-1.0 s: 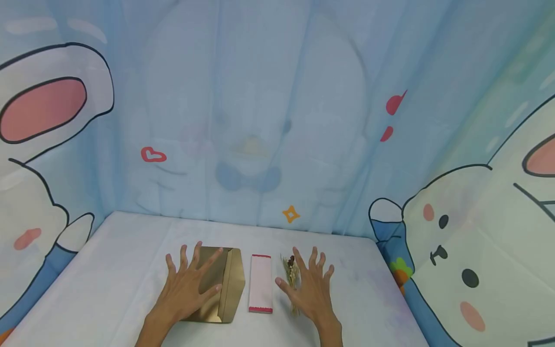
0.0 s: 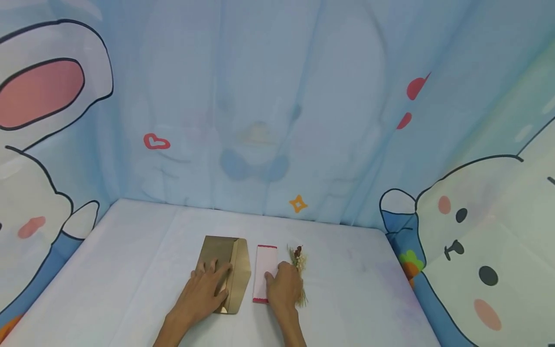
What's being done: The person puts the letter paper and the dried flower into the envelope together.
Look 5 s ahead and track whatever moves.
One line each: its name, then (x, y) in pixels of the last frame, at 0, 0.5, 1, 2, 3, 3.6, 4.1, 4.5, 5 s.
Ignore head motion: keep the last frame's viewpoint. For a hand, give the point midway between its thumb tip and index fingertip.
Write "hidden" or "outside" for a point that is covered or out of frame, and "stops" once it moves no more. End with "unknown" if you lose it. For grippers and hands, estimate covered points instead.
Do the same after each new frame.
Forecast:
pink letter paper with red edges: (265, 273) (261, 271) (258, 269) (239, 273) (234, 272) (231, 278) hidden hidden hidden

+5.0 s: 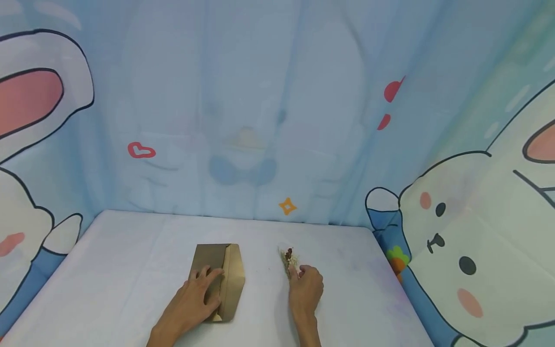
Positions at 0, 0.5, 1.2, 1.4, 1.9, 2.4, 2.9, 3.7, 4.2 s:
small dried flower bouquet: (292, 268) (291, 269) (284, 264) (276, 264) (263, 265) (249, 266) (238, 268) (226, 266) (224, 267)
right hand: (309, 264) (308, 269) (300, 261) (292, 260) (279, 260) (266, 262) (255, 265) (240, 270) (241, 269)

